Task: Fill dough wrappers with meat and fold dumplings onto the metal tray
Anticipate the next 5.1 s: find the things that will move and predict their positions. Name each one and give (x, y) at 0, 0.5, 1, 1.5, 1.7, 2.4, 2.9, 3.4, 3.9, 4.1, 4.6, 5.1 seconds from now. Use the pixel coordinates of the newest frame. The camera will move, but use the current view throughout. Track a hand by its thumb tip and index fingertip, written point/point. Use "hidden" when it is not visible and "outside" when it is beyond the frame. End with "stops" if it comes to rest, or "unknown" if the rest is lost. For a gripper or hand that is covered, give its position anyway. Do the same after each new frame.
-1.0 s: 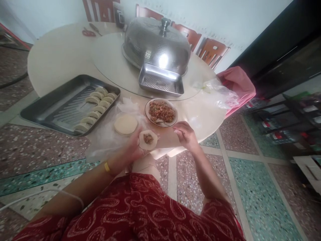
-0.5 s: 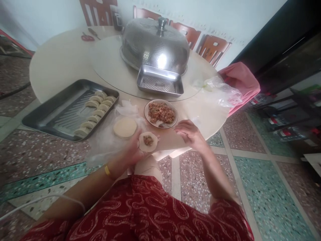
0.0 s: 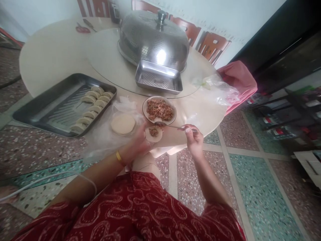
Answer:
round dough wrapper with meat filling: (153, 133) (145, 137) (141, 138) (140, 140) (139, 139) (139, 142) (136, 139) (135, 137) (135, 137) (135, 138) (133, 136) (136, 141)
metal spoon: (173, 127) (165, 136) (161, 142) (152, 147) (155, 147) (148, 149) (154, 140) (149, 154) (150, 149) (146, 146) (154, 140) (162, 126)
left hand: (149, 122)/(160, 123) (137, 124)/(153, 125) (131, 125)/(148, 126) (130, 126)/(148, 128) (130, 126)/(147, 128) (129, 126)/(148, 130) (127, 126)/(144, 127) (125, 124)/(143, 126) (125, 124)/(142, 126) (125, 125)/(141, 126) (124, 125)/(141, 123) (127, 128)/(142, 130)
right hand: (186, 128)/(182, 128) (187, 144)/(181, 143) (184, 153)/(179, 152) (175, 157)/(167, 157) (175, 157)/(168, 157) (169, 161)/(160, 162) (173, 150)/(166, 149) (175, 164)/(166, 166) (169, 156)/(162, 156) (166, 155)/(158, 155) (174, 151)/(169, 149) (166, 134)/(162, 132)

